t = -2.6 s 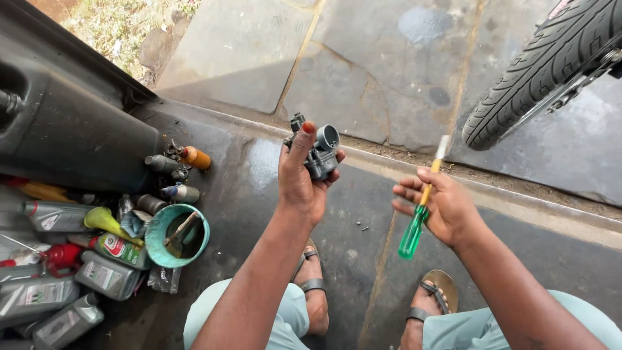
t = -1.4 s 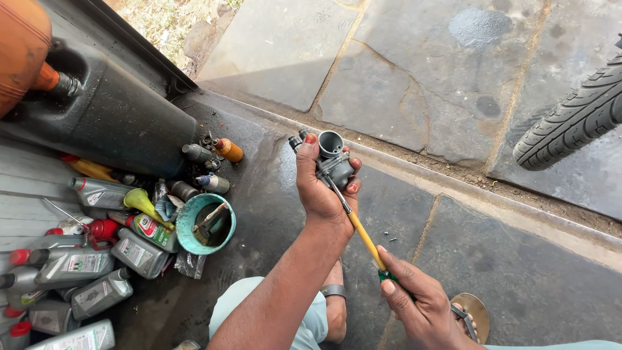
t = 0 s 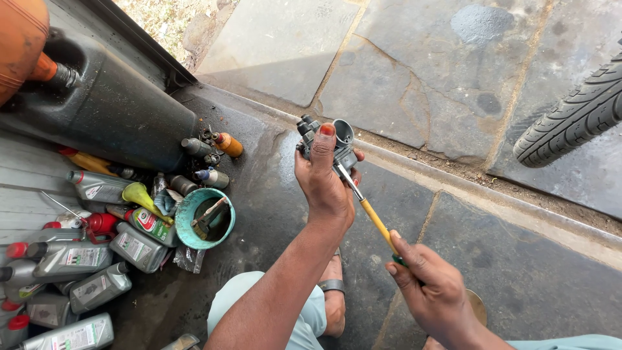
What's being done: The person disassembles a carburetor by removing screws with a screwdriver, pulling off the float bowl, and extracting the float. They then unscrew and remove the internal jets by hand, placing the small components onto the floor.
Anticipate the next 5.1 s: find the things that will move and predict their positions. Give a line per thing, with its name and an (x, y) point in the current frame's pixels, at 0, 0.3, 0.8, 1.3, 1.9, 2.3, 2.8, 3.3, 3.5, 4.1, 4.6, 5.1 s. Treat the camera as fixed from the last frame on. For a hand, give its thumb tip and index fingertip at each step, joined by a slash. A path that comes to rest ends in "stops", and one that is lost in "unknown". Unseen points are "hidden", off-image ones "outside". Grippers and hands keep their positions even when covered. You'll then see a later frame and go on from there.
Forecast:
grey metal carburetor body: (327, 143) (332, 138) (332, 141) (334, 143) (358, 162) (365, 166) (372, 173) (372, 174) (372, 174) (382, 181) (384, 182) (376, 171)
green and yellow screwdriver: (380, 226) (395, 228) (400, 235) (401, 237) (408, 248) (414, 252) (418, 260) (420, 262) (420, 263) (423, 270) (426, 272) (455, 237)
grey metal float bowl: (343, 161) (345, 163) (350, 166) (353, 169) hidden hidden hidden hidden hidden hidden hidden (392, 199)
left hand: (325, 133)/(325, 135) (326, 139)/(326, 130) (338, 155)/(326, 124) (340, 161)/(324, 123) (369, 188)/(347, 131) (378, 194)/(356, 135) (387, 201)/(358, 141) (386, 204)/(361, 141) (386, 203)/(361, 141) (395, 209)/(371, 147) (398, 211)/(374, 147) (388, 201)/(365, 141)
right hand: (392, 270)/(393, 232) (407, 267)/(402, 238) (431, 250)/(404, 241) (415, 257)/(401, 250) (411, 260)/(401, 262) (419, 252)/(402, 254) (416, 251)/(399, 253) (420, 253)/(399, 255) (418, 253)/(398, 255) (417, 256)/(410, 259) (415, 258)/(416, 257) (468, 201)/(450, 197)

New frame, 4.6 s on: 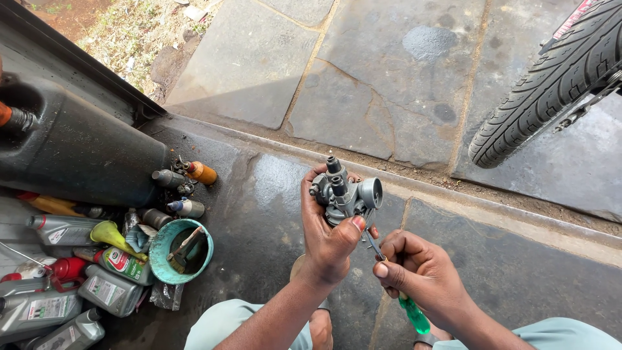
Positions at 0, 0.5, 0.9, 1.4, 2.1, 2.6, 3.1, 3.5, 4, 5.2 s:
grey metal carburetor body: (343, 196) (335, 187) (299, 165) (278, 163) (278, 161) (281, 161) (300, 169) (322, 178) stops
green and yellow screwdriver: (394, 277) (420, 242) (388, 227) (360, 248) (361, 260) (364, 262) (365, 269) (377, 270) (380, 273) (381, 277)
grey metal float bowl: hidden (351, 211) (318, 189) (294, 183) (297, 179) (300, 180) (318, 192) (339, 203) stops
left hand: (356, 221)/(333, 165) (346, 213)/(324, 160) (302, 183)/(294, 147) (275, 170)/(278, 149) (277, 170)/(276, 146) (277, 176)/(278, 142) (304, 183)/(299, 153) (330, 196)/(319, 160) (331, 196)/(324, 165) (333, 195)/(325, 164)
right hand: (382, 265)/(384, 264) (427, 207)/(412, 204) (401, 231)/(389, 228) (390, 289)/(372, 255) (396, 281)/(362, 269) (403, 281)/(360, 276) (383, 281)/(366, 289) (379, 273)/(371, 279) (384, 261)/(363, 276) (385, 263)/(365, 282)

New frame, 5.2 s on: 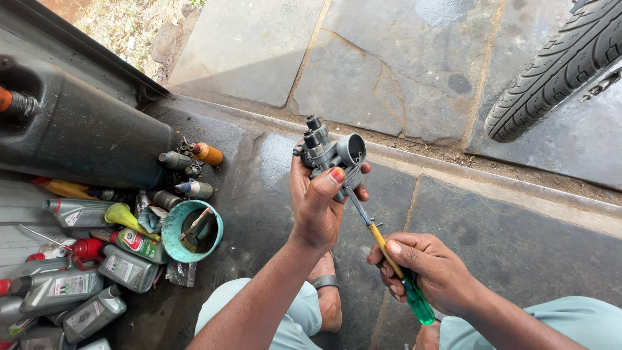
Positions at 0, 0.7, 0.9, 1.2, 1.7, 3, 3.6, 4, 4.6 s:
grey metal carburetor body: (329, 156) (331, 157) (333, 157) (336, 160) (343, 165) (362, 177) (359, 188) stops
green and yellow screwdriver: (390, 257) (390, 248) (388, 250) (393, 250) (397, 256) (405, 266) (430, 244) (424, 248) (418, 247)
left hand: (338, 174)/(329, 140) (344, 173)/(322, 136) (347, 175)/(325, 137) (351, 180)/(326, 138) (359, 187)/(335, 142) (375, 198)/(353, 153) (383, 210)/(349, 165) stops
right hand: (394, 243)/(373, 262) (387, 246)/(381, 248) (387, 243)/(368, 248) (383, 248)/(383, 248) (386, 245)/(383, 243) (381, 244)/(393, 245) (395, 224)/(392, 218) (394, 222)/(390, 211) (393, 221)/(389, 217)

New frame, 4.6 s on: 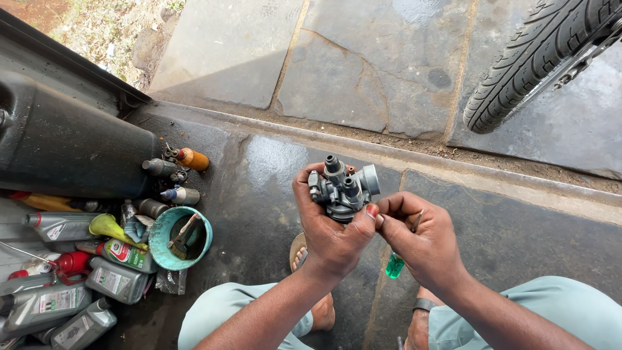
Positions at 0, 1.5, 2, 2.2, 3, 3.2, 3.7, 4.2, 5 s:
left hand: (365, 210)/(329, 167) (364, 215)/(327, 168) (364, 204)/(325, 163) (369, 200)/(330, 163) (374, 197)/(332, 163) (373, 197)/(332, 162) (371, 199)/(331, 162) (372, 201)/(333, 163) (367, 195)/(328, 159)
right hand: (378, 220)/(375, 217) (378, 222)/(374, 217) (378, 209)/(371, 206) (382, 205)/(375, 206) (398, 200)/(395, 191) (397, 201)/(392, 192) (398, 203)/(394, 190) (398, 203)/(393, 196) (395, 206)/(388, 197)

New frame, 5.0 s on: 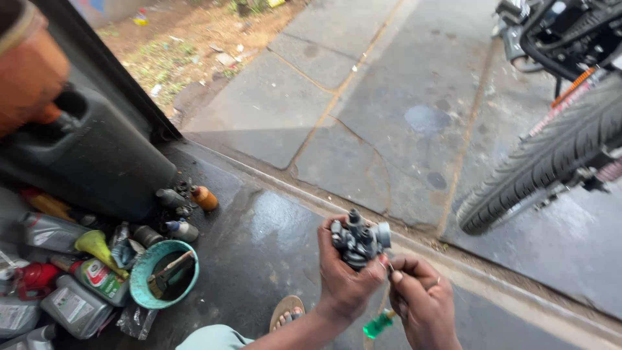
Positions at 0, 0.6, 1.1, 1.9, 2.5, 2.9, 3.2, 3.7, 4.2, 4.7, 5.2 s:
grey metal carburetor body: (359, 241) (379, 245) (382, 230) (312, 198) (331, 199) (350, 223) (362, 245) (371, 253) (371, 249) (355, 229) (323, 213)
green and yellow screwdriver: (398, 307) (388, 311) (386, 304) (381, 332) (404, 341) (401, 347) stops
grey metal float bowl: hidden hidden hidden hidden (341, 228) hidden hidden hidden hidden (372, 268) (374, 263)
long metal screw: (390, 265) hidden hidden hidden (357, 294) stops
left hand: (382, 259)/(353, 221) (386, 268)/(371, 223) (387, 256)/(374, 211) (335, 216)/(304, 183) (345, 208)/(336, 190) (376, 234)/(346, 203) (382, 261)/(359, 215) (408, 287)/(377, 227) (416, 276)/(370, 226) (384, 245)/(347, 203) (318, 206)/(329, 198)
right hand: (396, 276)/(391, 267) (413, 255)/(395, 254) (393, 264)/(390, 262) (373, 287)/(376, 286) (400, 299)/(425, 300) (359, 281)/(366, 234) (358, 293)/(357, 249) (356, 290)/(375, 237) (359, 287)/(370, 242) (346, 283)/(364, 241) (350, 289)/(373, 236)

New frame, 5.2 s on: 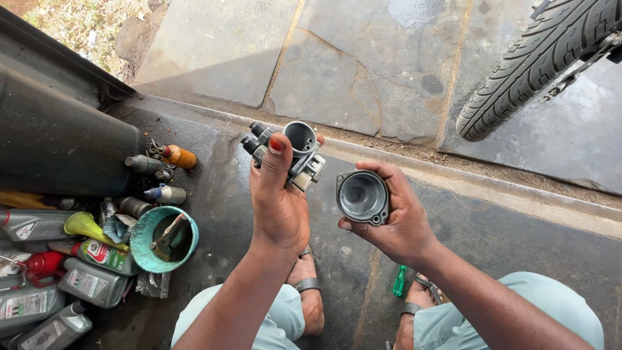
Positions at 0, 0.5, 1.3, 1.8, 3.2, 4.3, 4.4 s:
grey metal carburetor body: (289, 156) (291, 157) (317, 166) (320, 166) (346, 156) (356, 172) (361, 174)
grey metal float bowl: (363, 196) (380, 188) (402, 182) (404, 177) hidden hidden hidden
left hand: (277, 150)/(296, 136) (267, 143)/(291, 137) (281, 144)/(317, 150) (279, 148)/(337, 167) (297, 139)/(365, 153) (318, 159)/(368, 171) (322, 156)/(374, 170)
right hand: (340, 228)/(359, 166) (357, 216)/(381, 152) (384, 201)/(401, 160) (399, 190)/(407, 152) (366, 182)/(364, 166) (394, 195)/(396, 161) (385, 202)/(389, 159)

